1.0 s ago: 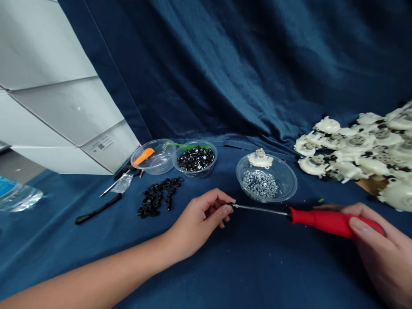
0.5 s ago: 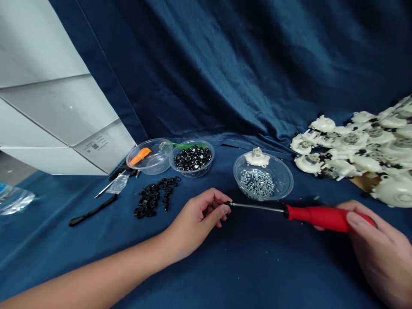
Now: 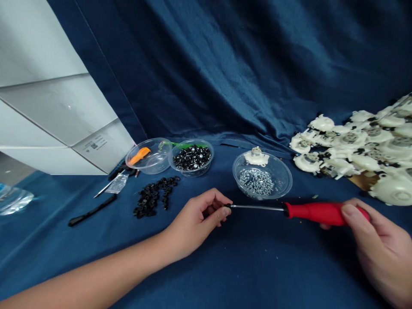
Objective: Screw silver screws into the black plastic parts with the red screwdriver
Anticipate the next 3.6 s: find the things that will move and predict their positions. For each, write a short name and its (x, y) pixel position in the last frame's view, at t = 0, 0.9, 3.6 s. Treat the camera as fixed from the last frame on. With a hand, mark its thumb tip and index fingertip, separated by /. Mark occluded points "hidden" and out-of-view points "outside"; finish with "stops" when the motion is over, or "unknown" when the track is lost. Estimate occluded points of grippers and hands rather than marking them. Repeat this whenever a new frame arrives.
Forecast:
right hand: (339, 215)/(332, 217) (346, 209)/(337, 217) (346, 213)/(334, 211)

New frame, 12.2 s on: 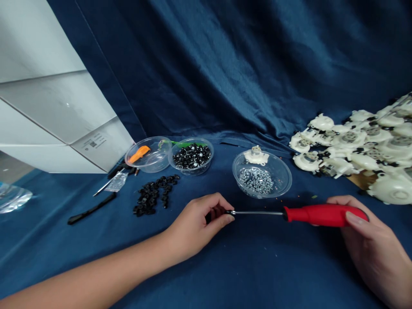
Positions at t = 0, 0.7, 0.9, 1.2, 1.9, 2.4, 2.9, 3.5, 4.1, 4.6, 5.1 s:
red screwdriver: (303, 215) (337, 196) (351, 190) (335, 186) (367, 204) (369, 204) (344, 195) (311, 206) (309, 208) stops
small black plastic part: hidden hidden hidden hidden hidden (123, 205) (242, 212) (237, 202) (237, 203) (237, 209) (232, 206)
left hand: (233, 217)/(233, 215) (205, 161)/(209, 154) (185, 155)/(186, 145) (155, 210)/(159, 199) (114, 215)/(125, 207) (125, 210)/(128, 207) (247, 213)/(245, 210) (238, 199)/(248, 200) (236, 201)/(242, 204) (236, 204)/(244, 219) (234, 204)/(230, 214)
right hand: (340, 205)/(330, 204) (383, 199)/(336, 188) (399, 203)/(363, 181) (359, 189)/(338, 171) outside/(386, 190) outside/(391, 190) outside/(362, 201) (361, 205)/(320, 199) (362, 207)/(323, 201) stops

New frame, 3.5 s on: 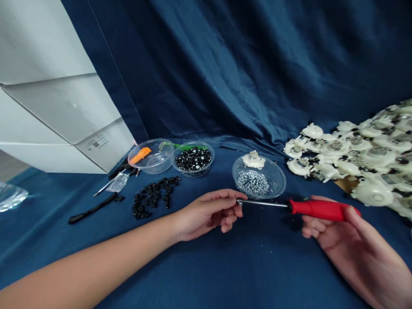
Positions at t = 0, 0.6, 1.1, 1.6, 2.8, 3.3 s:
small black plastic part: (237, 202) (238, 203) (237, 208) (233, 206) (233, 204) (223, 203)
left hand: (238, 199)/(247, 200) (236, 201)/(242, 203) (237, 204)/(244, 218) (235, 204)/(231, 213) (235, 198)/(233, 213) (229, 212)/(241, 195)

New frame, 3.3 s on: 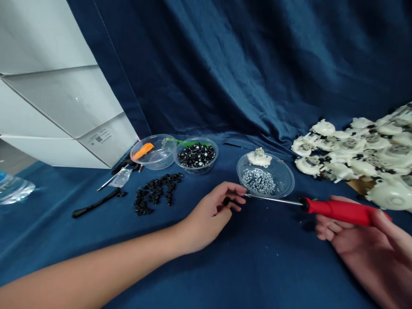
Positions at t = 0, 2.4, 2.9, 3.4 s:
small black plastic part: (227, 202) (241, 197) (242, 199) (239, 200)
left hand: (232, 211)/(245, 193) (244, 200)/(248, 196) (244, 201)/(248, 196) (244, 205)/(248, 199)

